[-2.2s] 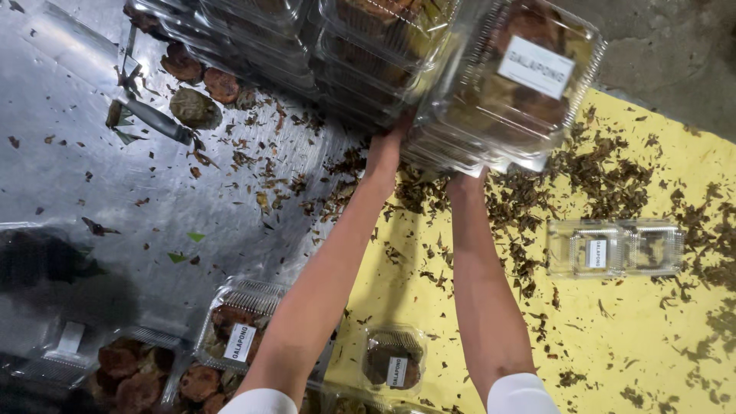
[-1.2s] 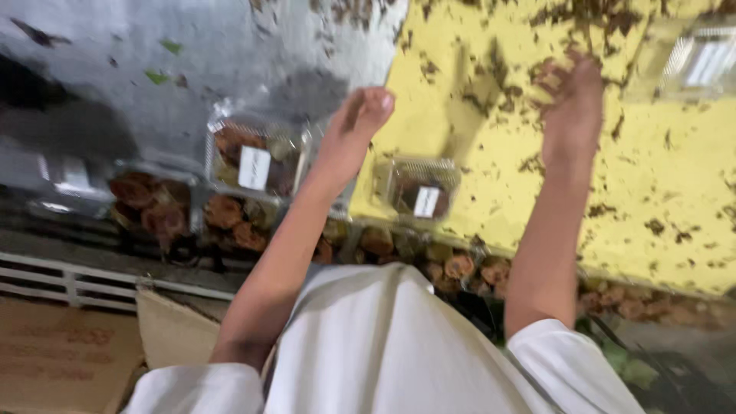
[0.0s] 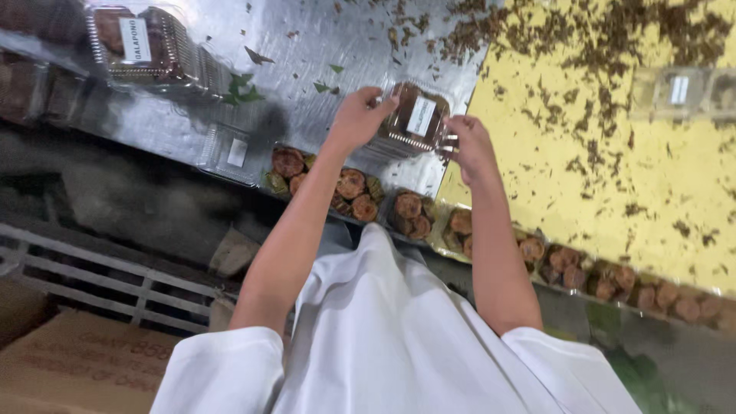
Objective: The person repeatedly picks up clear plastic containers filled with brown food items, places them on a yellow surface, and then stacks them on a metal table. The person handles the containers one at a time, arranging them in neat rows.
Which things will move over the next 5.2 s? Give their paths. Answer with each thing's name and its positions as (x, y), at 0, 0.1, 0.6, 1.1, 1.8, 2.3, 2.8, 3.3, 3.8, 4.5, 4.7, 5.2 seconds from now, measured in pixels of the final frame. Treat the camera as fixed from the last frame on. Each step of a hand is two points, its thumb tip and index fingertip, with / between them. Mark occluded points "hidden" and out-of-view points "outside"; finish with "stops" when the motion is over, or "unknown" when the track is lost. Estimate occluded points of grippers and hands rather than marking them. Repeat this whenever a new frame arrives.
clear Galapong container of brown cakes: (414, 117) (428, 100) (410, 128) (407, 126) (404, 125) (404, 125) hidden hidden hidden hidden hidden hidden
stack of clear Galapong containers: (393, 143) (393, 143) (393, 143) (393, 143) (393, 143) (393, 143) hidden hidden hidden (378, 145) (379, 134) (386, 124)
stack of clear Galapong containers: (138, 46) (138, 46) (138, 46) (138, 46) (138, 46) (156, 43) (434, 106) (432, 116) (420, 139) (426, 155) (433, 141) (442, 123)
left hand: (396, 97)/(377, 88) (406, 87)/(384, 101) (386, 114)/(369, 102) (381, 112)/(362, 105) (89, 34)/(107, 36) (133, 29)/(156, 29) (405, 91)/(383, 74) (388, 92)/(366, 81) (343, 122)/(342, 120) (363, 207)/(359, 213) (379, 188)/(385, 190) (373, 130)/(368, 111)
right hand: (448, 114)/(449, 117) (468, 99)/(460, 105) (442, 125)/(447, 117) (440, 119)/(427, 110) (235, 34)/(261, 21) (199, 24)/(254, 19) (487, 86)/(476, 73) (479, 86)/(445, 85) (484, 140)/(452, 134) (424, 67)/(410, 71) (402, 86)/(392, 81) (443, 135)/(437, 119)

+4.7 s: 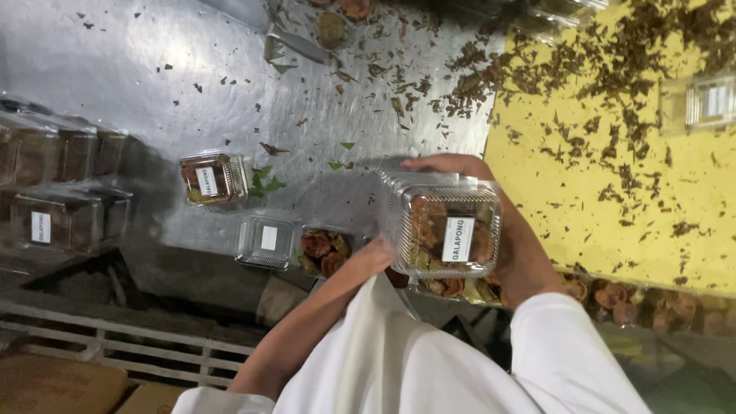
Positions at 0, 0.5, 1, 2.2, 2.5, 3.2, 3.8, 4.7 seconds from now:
stack of clear Galapong containers: (397, 207) (402, 196) (396, 95) (397, 32) (397, 32) hidden hidden hidden
stack of clear Galapong containers: (451, 230) (458, 214) (451, 67) outside outside hidden hidden hidden
short stack of clear Galapong containers: (57, 222) (57, 222) (57, 222) (57, 222) (57, 222) (57, 222) (102, 234) hidden
stack of clear Galapong containers: (40, 155) (40, 155) (40, 155) (40, 155) (40, 155) (40, 155) (40, 155) (47, 119)
left hand: (404, 241)/(411, 240) (390, 192)/(383, 170) (387, 84)/(396, 68) (273, 230)/(281, 226) (233, 266)/(241, 258) (58, 211)/(59, 202) (135, 233)/(142, 211) outside
right hand: (413, 170)/(402, 159) (461, 198)/(453, 177) (432, 107)/(424, 99) (473, 186)/(452, 184) (453, 174)/(438, 171) (210, 211)/(219, 208) (155, 218)/(204, 190) outside/(75, 117)

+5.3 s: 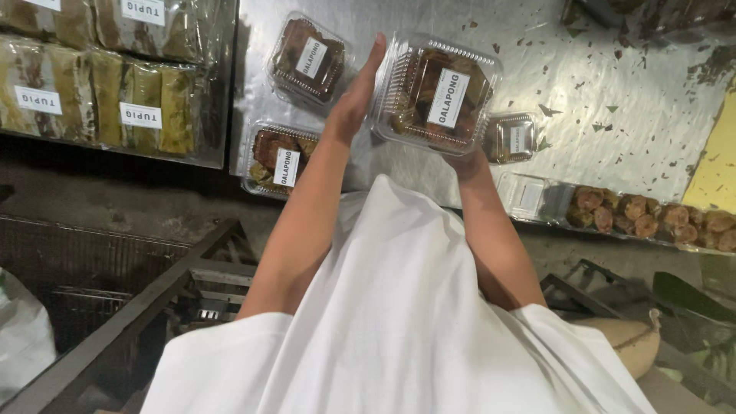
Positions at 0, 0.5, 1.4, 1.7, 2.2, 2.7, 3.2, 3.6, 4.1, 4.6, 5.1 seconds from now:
stack of clear Galapong containers: (439, 95) (441, 84) (441, 91) (445, 88) (434, 92) (408, 123) (364, 146) (387, 155) (568, 149) (688, 163) (689, 176)
left hand: (377, 44)/(382, 46) (401, 40)/(435, 45) (384, 48)/(400, 53) (392, 41)/(406, 40) (359, 43)/(380, 25) (367, 143)/(379, 154) (369, 129)/(384, 139) (382, 116)/(399, 124) (593, 146)/(594, 146) (647, 119)/(643, 109) (664, 168)/(624, 147)
right hand: (427, 116)/(439, 87) (446, 103)/(440, 81) (431, 111)/(435, 89) (496, 71)/(461, 66) (519, 62)/(487, 46) (451, 48)/(424, 60) (405, 78)/(389, 83) (435, 105)/(413, 92) (651, 150)/(618, 128) outside outside/(728, 142)

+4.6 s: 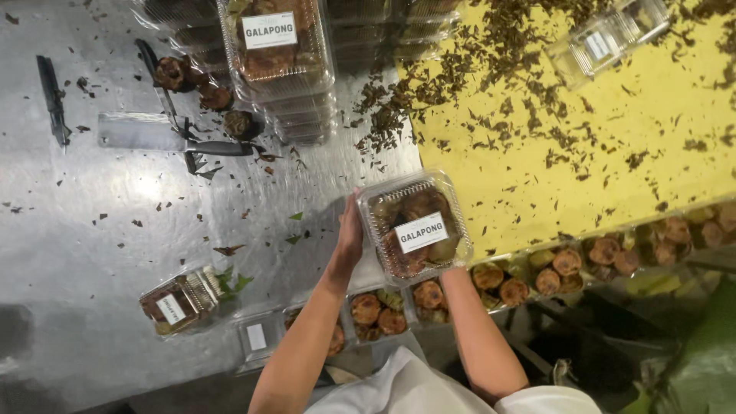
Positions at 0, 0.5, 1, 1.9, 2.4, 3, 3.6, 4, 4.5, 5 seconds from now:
stack of clear Galapong containers: (416, 228) (420, 236) (442, 145) (397, 23) hidden hidden hidden hidden hidden hidden
left hand: (354, 202)/(363, 187) (364, 258)/(364, 228) (372, 180)/(359, 168) (358, 114)/(346, 115) (292, 266)/(287, 257) outside outside outside outside outside
right hand: (438, 200)/(419, 186) (437, 213)/(416, 204) (462, 133)/(443, 127) (418, 61)/(399, 67) (464, 120)/(447, 117) (316, 265)/(318, 262) (22, 364)/(44, 346) outside/(30, 294) outside outside

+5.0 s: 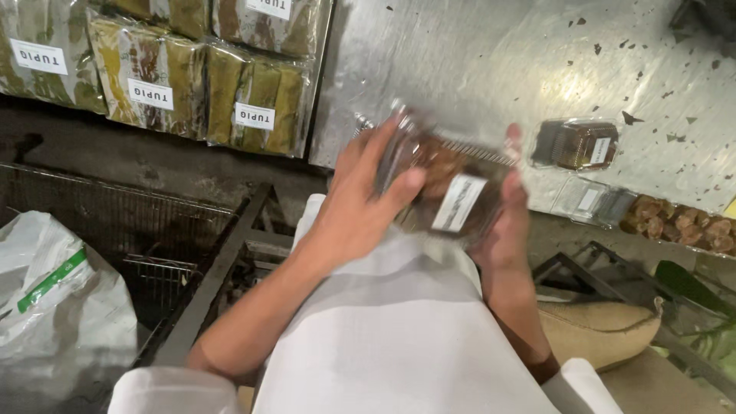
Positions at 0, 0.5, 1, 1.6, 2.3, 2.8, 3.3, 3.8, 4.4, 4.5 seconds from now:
stack of clear Galapong containers: (388, 166) (388, 166) (363, 146) (377, 141) (465, 157) hidden hidden hidden hidden hidden
stack of clear Galapong containers: (451, 190) (421, 208) (431, 200) (409, 190) (445, 151) (550, 213) (704, 203) outside outside outside
left hand: (414, 181)/(389, 122) (365, 190)/(350, 145) (372, 180)/(372, 138) (351, 157)/(356, 134) (403, 150)/(412, 134) (494, 176)/(497, 158) (637, 172)/(627, 170) (715, 159)/(735, 148) outside outside
right hand: (518, 176)/(513, 130) (511, 181)/(473, 156) (513, 164)/(453, 142) (447, 162)/(402, 159) (493, 156)/(470, 137) (605, 203)/(565, 182) (689, 203)/(667, 180) outside/(731, 161) outside outside

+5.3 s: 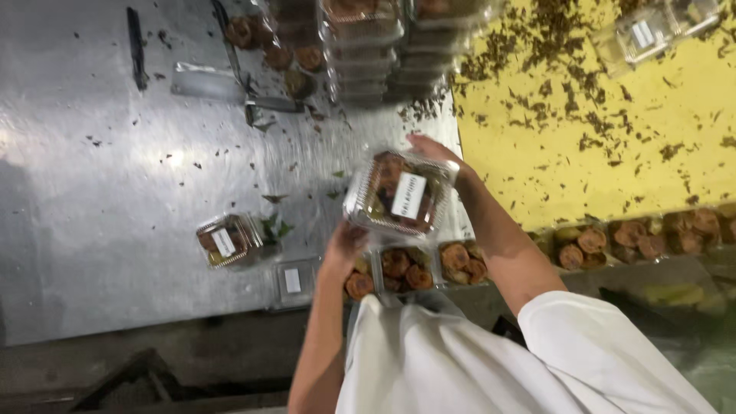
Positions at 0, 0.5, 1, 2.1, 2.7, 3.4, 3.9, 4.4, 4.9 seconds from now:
stack of clear Galapong containers: (403, 193) (392, 208) (480, 161) (470, 53) (464, 16) hidden hidden hidden hidden
clear hinged clamshell of brown cakes: (357, 279) (357, 279) (357, 279) (357, 279) (357, 279) (342, 277) (344, 283) (346, 275) (351, 269)
left hand: (343, 214)/(359, 214) (387, 228)/(387, 216) (441, 168)/(429, 151) (456, 89)/(447, 75) (451, 76)/(439, 83) (282, 281)/(257, 292) (328, 296)/(298, 291) (355, 299)/(350, 267) (333, 295)/(323, 244)
right hand: (406, 132)/(405, 134) (384, 164)/(373, 174) (505, 117)/(478, 118) (513, 38)/(490, 48) (513, 22)/(486, 35) (564, 123)/(533, 119) (504, 253)/(493, 247) (383, 285)/(367, 234) (379, 289)/(372, 235)

